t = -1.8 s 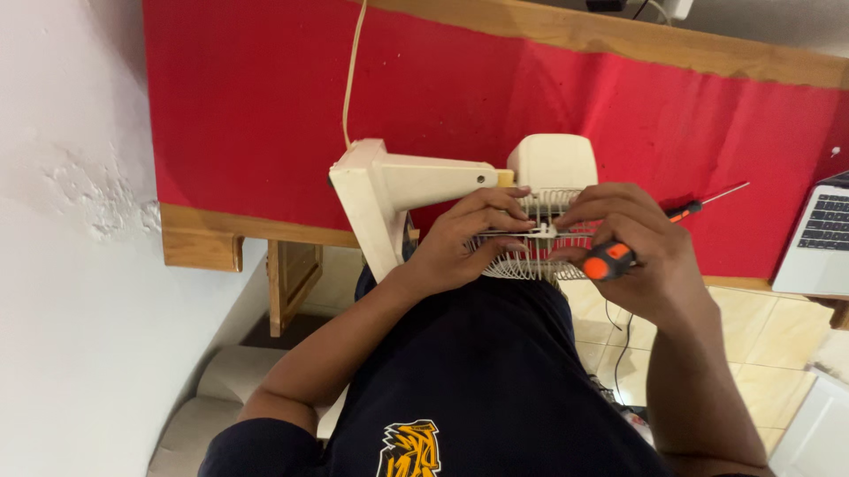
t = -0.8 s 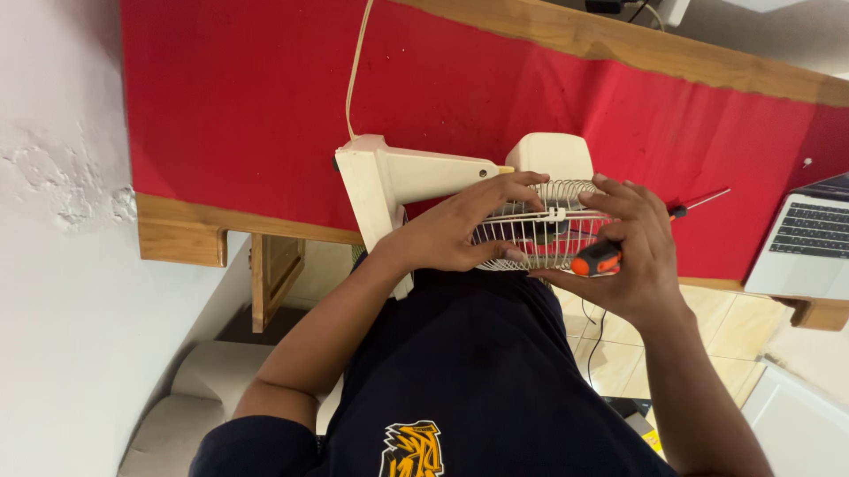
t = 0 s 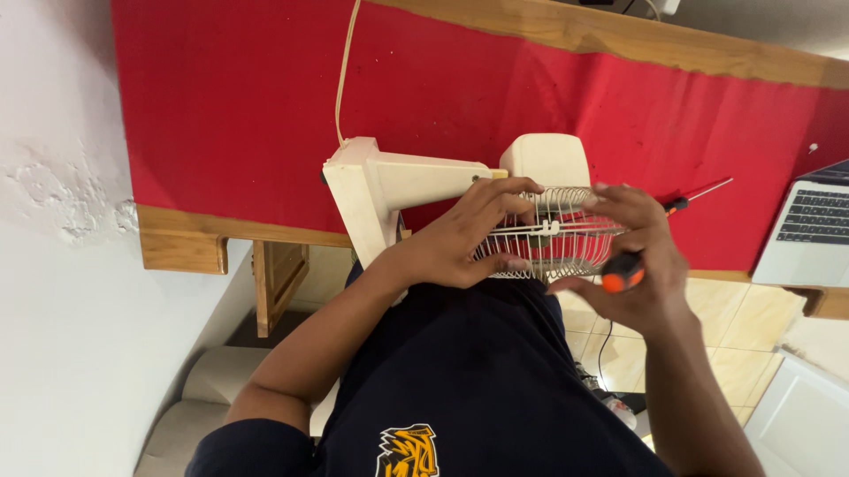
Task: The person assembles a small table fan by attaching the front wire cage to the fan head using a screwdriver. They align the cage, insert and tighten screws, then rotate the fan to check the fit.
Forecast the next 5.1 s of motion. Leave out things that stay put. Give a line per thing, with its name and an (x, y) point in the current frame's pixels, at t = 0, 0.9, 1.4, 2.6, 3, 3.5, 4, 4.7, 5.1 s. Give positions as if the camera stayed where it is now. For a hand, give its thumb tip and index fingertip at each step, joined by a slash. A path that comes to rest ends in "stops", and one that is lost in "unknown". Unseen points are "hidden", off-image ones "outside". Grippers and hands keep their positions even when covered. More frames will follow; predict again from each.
large orange and black screwdriver: (624, 269) (608, 219) (593, 228) (671, 233) (607, 227) (568, 212) (572, 205) (650, 179) (654, 186)
left hand: (521, 265)/(532, 217) (524, 270)/(535, 219) (523, 256)/(534, 227) (522, 231)/(526, 209) (521, 228)/(525, 206) (522, 232)/(529, 216) (519, 230)/(525, 214) (530, 252)/(532, 163) (529, 257)/(527, 166)
right hand: (546, 271)/(604, 242) (561, 242)/(575, 208) (572, 242)/(570, 213) (600, 230)/(632, 215) (567, 227)/(579, 208) (573, 224)/(572, 204) (559, 216)/(558, 194) (585, 253)/(609, 162) (589, 255)/(607, 173)

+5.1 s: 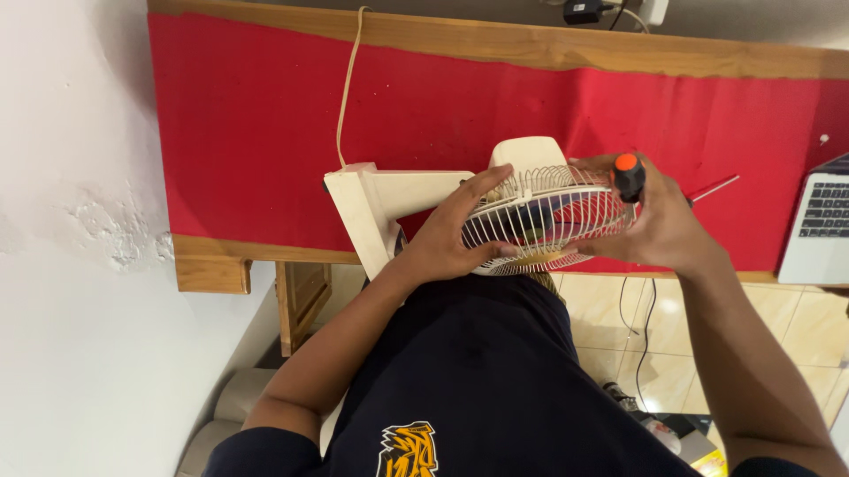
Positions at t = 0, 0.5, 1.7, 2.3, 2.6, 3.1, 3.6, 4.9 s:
cream table fan with wire cage: (517, 207) (513, 207) (508, 212) (507, 212) (510, 214) (524, 211) (531, 215) (545, 210)
large orange and black screwdriver: (629, 179) (473, 200) (483, 192) (511, 197) (568, 206) (843, 205) outside (737, 232)
left hand: (515, 256)/(506, 170) (500, 261)/(483, 184) (504, 265)/(510, 185) (510, 263)/(512, 182) (513, 215)/(515, 185) (523, 196)/(523, 177) (546, 188)/(532, 178) (525, 179)/(511, 144)
right hand: (575, 251)/(583, 170) (558, 241)/(585, 153) (544, 252)/(549, 161) (545, 252)/(554, 161) (538, 249)/(554, 163) (579, 213)/(606, 161) (627, 187)/(663, 191) (625, 218)/(613, 223)

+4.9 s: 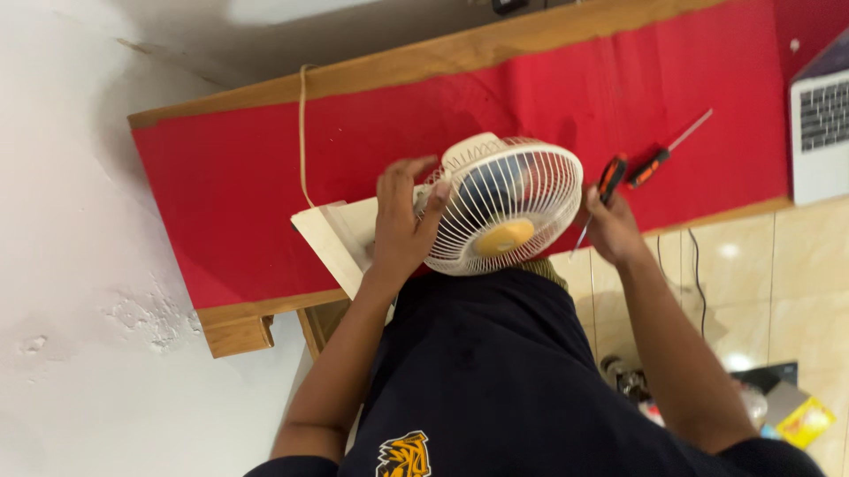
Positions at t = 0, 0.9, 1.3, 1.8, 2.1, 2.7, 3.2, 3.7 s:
cream table fan with wire cage: (480, 207) (460, 215) (457, 215) (465, 119) (420, 115) (413, 130) (423, 148) (414, 160)
large orange and black screwdriver: (604, 189) (521, 233) stops
left hand: (448, 185)/(431, 157) (394, 223)/(348, 187) (347, 236)/(290, 198) (341, 139)/(295, 105) (377, 124)/(333, 97) (307, 122)/(343, 111) (304, 186)/(345, 127) (331, 205)/(304, 88)
right hand: (592, 187)/(582, 194) (591, 160)/(596, 143) (546, 226)/(560, 170) (520, 182)/(589, 54) (443, 188)/(455, 72) (430, 227)/(467, 100) (478, 246)/(498, 140) (520, 227)/(518, 93)

